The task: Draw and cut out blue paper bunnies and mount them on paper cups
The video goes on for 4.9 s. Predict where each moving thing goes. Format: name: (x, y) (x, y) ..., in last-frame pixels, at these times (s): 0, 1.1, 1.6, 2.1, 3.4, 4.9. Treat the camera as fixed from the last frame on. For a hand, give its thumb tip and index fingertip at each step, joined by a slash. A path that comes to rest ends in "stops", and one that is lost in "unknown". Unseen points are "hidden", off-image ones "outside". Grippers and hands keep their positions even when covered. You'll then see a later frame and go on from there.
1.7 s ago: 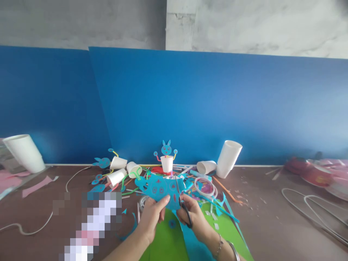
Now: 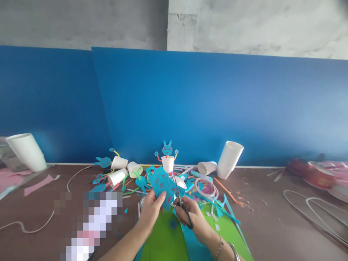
blue paper sheet with red drawings: (162, 186) (162, 183) (163, 184) (168, 178) stops
left hand: (167, 191)/(166, 195) (165, 189)/(165, 190) (160, 185)/(165, 186) (176, 192)/(175, 195) (176, 191)/(177, 199) (177, 192)/(178, 201)
right hand: (173, 205)/(174, 206) (172, 209)/(175, 209) (172, 209)/(174, 208) (171, 205)/(175, 205) (172, 207)/(171, 212) (171, 207)/(173, 211)

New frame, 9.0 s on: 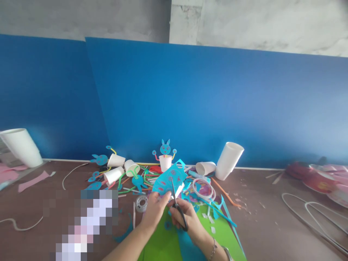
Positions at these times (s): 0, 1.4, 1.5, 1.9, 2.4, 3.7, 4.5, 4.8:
blue paper sheet with red drawings: (170, 180) (174, 182) (174, 182) (176, 181) (178, 183) stops
left hand: (168, 192)/(165, 201) (170, 193)/(172, 189) (170, 193)/(171, 188) (170, 191)/(171, 195) (170, 192)/(168, 200) (171, 193)/(172, 197) stops

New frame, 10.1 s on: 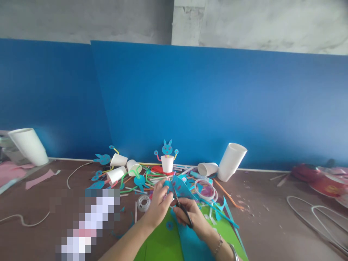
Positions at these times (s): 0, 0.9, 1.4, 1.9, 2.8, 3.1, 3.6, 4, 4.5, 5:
black-handled scissors: (179, 204) (180, 204) (180, 204) (179, 203) (179, 203) (179, 204) (179, 205) (180, 206) (189, 200) (189, 202)
blue paper sheet with red drawings: (181, 189) (180, 188) (179, 188) (179, 188) (180, 192) (180, 194) (181, 194) (181, 192) (178, 195) (175, 202)
left hand: (172, 192)/(174, 192) (168, 191)/(169, 194) (169, 190)/(171, 191) (168, 191)/(170, 193) (168, 189)/(169, 197) (169, 189)/(169, 195) (168, 189)/(166, 198) (168, 189)/(167, 195) (167, 184)/(167, 191) (166, 185)/(165, 192)
right hand: (171, 208)/(171, 208) (171, 206)/(171, 208) (172, 206)/(171, 210) (171, 206)/(171, 209) (171, 206)/(171, 210) (172, 207)/(171, 211) (172, 209)/(171, 211) (172, 209)/(172, 212) (182, 195)/(184, 190) (181, 197)/(181, 188)

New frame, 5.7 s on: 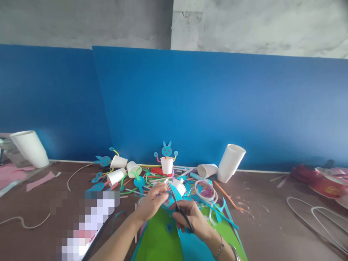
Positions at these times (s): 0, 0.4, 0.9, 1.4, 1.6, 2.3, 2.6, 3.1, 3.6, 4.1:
black-handled scissors: (179, 208) (178, 208) (178, 208) (188, 199) (187, 201) (194, 209) (176, 211) (179, 207) (180, 205) (180, 203)
blue paper sheet with red drawings: (175, 200) (175, 200) (175, 200) (175, 210) (176, 214) (170, 179) (162, 164) (173, 173) (176, 177) (177, 179)
small blue paper ear cutout: (166, 187) (166, 188) (166, 189) (169, 231) (168, 236) stops
left hand: (168, 192)/(168, 200) (168, 193)/(169, 200) (168, 194)/(169, 200) (168, 231)/(162, 235) (169, 227)/(161, 232) (164, 183)/(162, 183) (161, 178)/(156, 182) (171, 188)/(166, 192) (173, 190)/(167, 195) (175, 192)/(169, 195)
right hand: (170, 215)/(169, 213) (170, 216)/(168, 214) (170, 216)/(170, 218) (184, 197)/(184, 191) (183, 202)/(181, 196) (185, 201)/(186, 193) (169, 216)/(168, 213) (169, 209)/(170, 209) (170, 206)/(170, 207) (171, 205)/(172, 207)

